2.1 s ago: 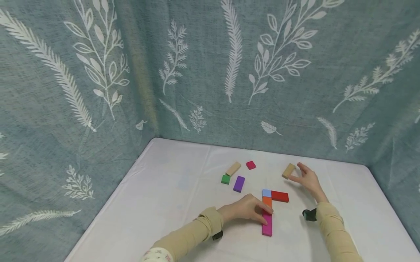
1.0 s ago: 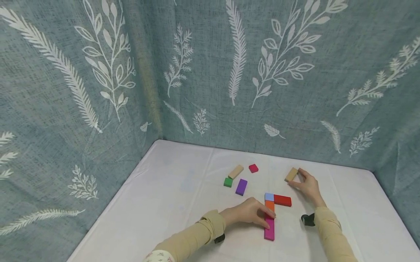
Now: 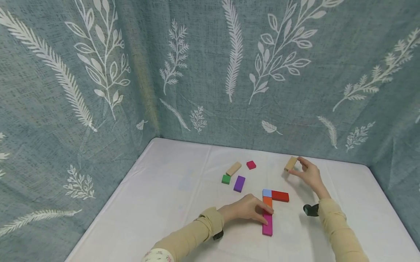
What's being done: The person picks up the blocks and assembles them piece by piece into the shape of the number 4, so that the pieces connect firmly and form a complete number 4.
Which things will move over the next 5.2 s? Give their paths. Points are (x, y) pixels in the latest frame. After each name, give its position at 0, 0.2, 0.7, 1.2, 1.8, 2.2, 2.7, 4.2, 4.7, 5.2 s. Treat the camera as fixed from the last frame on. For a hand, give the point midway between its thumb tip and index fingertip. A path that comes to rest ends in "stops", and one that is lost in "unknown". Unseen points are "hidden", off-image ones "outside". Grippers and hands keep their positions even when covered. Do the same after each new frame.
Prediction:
plain wooden rectangular block: (291, 164) (290, 159) (283, 151) (274, 151) (271, 161) (270, 170) (268, 177) (267, 181) stops
right hand: (283, 162) (283, 158) (277, 150) (268, 150) (264, 160) (263, 168) (260, 174) stops

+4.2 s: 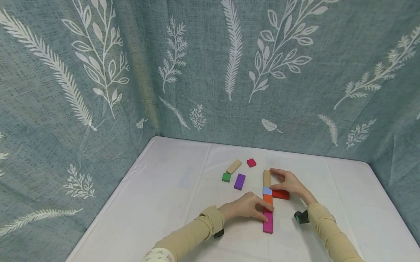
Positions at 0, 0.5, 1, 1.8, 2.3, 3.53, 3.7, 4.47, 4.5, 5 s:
right hand: (259, 176) (260, 176) (259, 176) (262, 166) (264, 158) (266, 167) (265, 173) (260, 192) stops

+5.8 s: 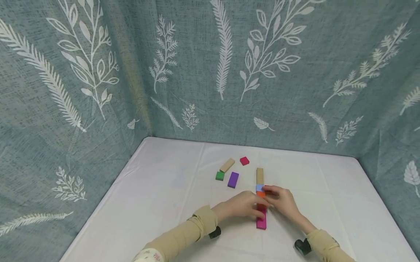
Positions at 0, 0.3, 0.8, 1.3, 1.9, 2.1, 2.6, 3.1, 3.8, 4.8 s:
purple rectangular block: (233, 180) (233, 180) (233, 180) (233, 180) (233, 180) (233, 180) (233, 179) (233, 180) (231, 174) (243, 179)
left hand: (258, 209) (256, 197) (240, 182) (226, 177) (226, 181) (226, 182) (225, 180) (225, 180) (222, 174) (231, 177)

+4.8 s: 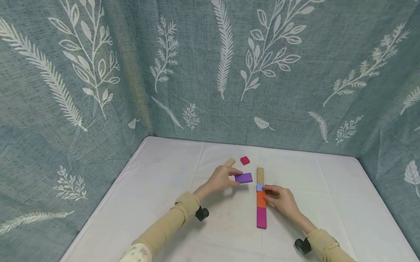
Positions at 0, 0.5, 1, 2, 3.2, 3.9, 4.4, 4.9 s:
purple rectangular block: (243, 178) (248, 181) (247, 186) stops
left hand: (232, 176) (237, 179) (236, 183) (237, 186) (237, 185) (238, 179) (230, 173) (216, 166)

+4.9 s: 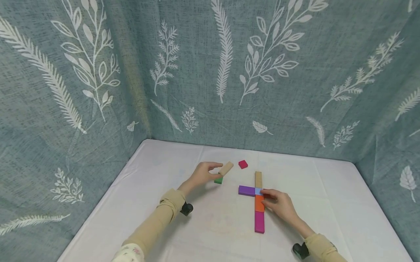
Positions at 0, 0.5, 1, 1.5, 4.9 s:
small green square block: (219, 180) (219, 180) (218, 179) (218, 180) (234, 188)
left hand: (214, 169) (211, 174) (210, 177) (210, 178) (224, 184)

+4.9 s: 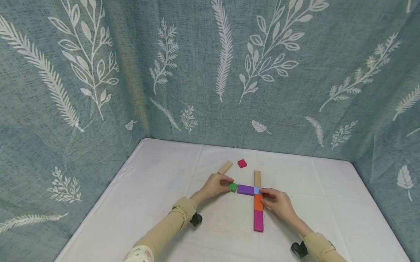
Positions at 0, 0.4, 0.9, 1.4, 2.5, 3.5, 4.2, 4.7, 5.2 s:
left hand: (224, 183) (224, 183) (223, 184) (224, 183) (219, 156) (215, 167) (214, 168) (214, 164) (217, 160)

